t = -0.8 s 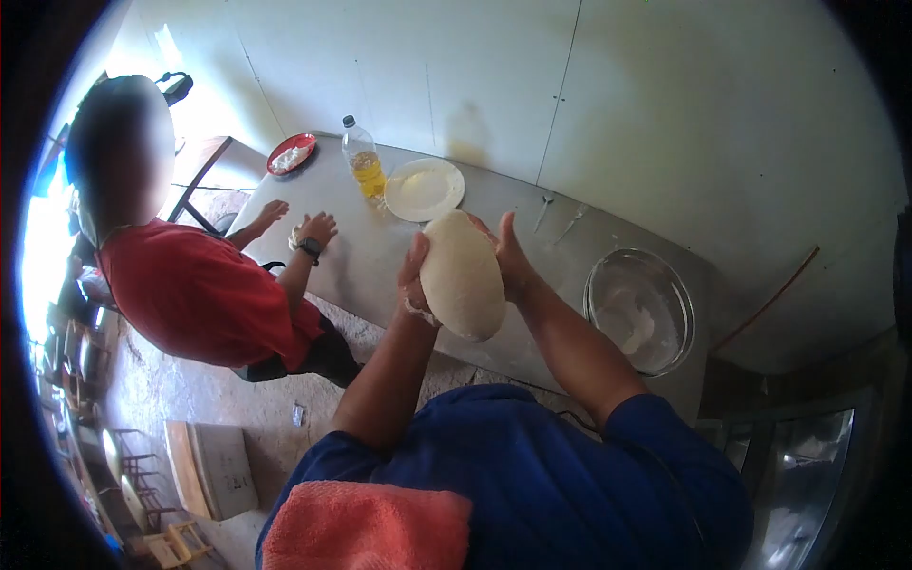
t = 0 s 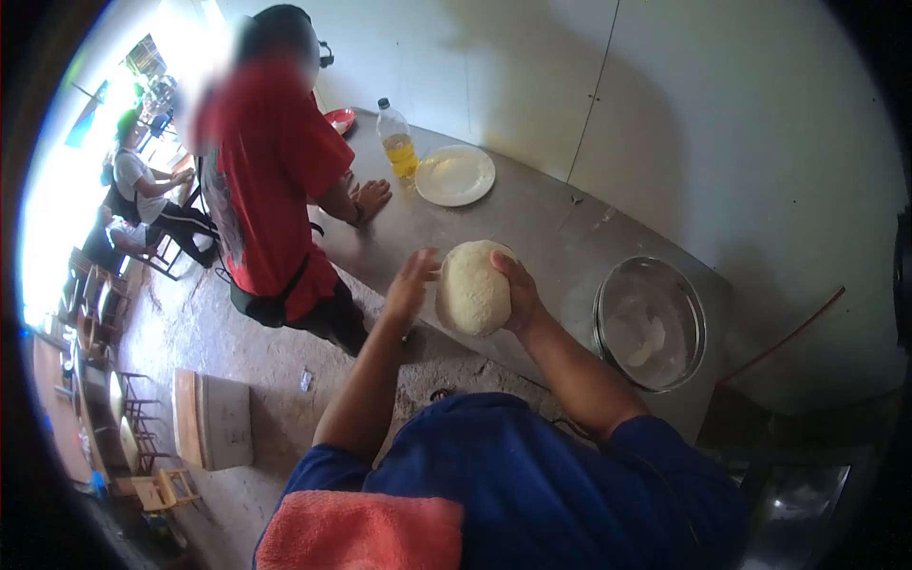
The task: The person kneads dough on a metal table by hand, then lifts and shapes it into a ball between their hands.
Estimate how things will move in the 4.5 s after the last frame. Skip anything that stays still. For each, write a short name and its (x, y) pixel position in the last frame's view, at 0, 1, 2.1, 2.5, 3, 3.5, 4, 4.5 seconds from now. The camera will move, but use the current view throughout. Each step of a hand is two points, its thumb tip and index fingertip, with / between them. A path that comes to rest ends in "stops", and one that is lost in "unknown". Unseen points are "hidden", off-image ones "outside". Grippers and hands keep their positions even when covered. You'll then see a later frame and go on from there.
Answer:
large ball of dough: (475, 288) (450, 256) (451, 240) (458, 255) (465, 266) (463, 256) (456, 244) (453, 286)
left hand: (423, 254)/(432, 252) (374, 230)/(427, 248) (394, 201)/(448, 206) (400, 214)/(441, 226) (448, 224)/(472, 232) (409, 220)/(458, 207) (403, 209)/(448, 193) (411, 242)/(422, 261)
right hand: (495, 250)/(468, 250) (485, 236)/(465, 226) (492, 211)/(453, 216) (488, 227)/(457, 225) (485, 212)/(454, 225) (503, 192)/(481, 194) (550, 225)/(503, 218) (472, 260)/(462, 251)

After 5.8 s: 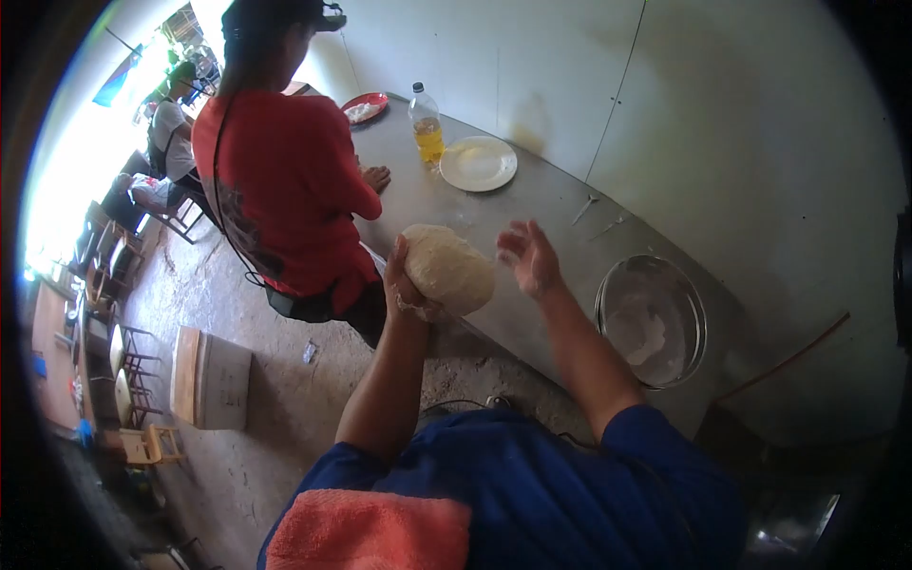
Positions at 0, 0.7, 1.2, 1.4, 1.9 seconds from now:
large ball of dough: (447, 268) (320, 327) (233, 390) (230, 399) (261, 373)
left hand: (393, 238)/(437, 229) (310, 342)/(268, 300) (218, 389)/(232, 362) (203, 399)/(220, 367) (247, 390)/(264, 353)
right hand: (534, 221)/(507, 220) (350, 309)/(331, 292) (213, 393)/(216, 363) (206, 365)/(209, 354) (287, 348)/(273, 336)

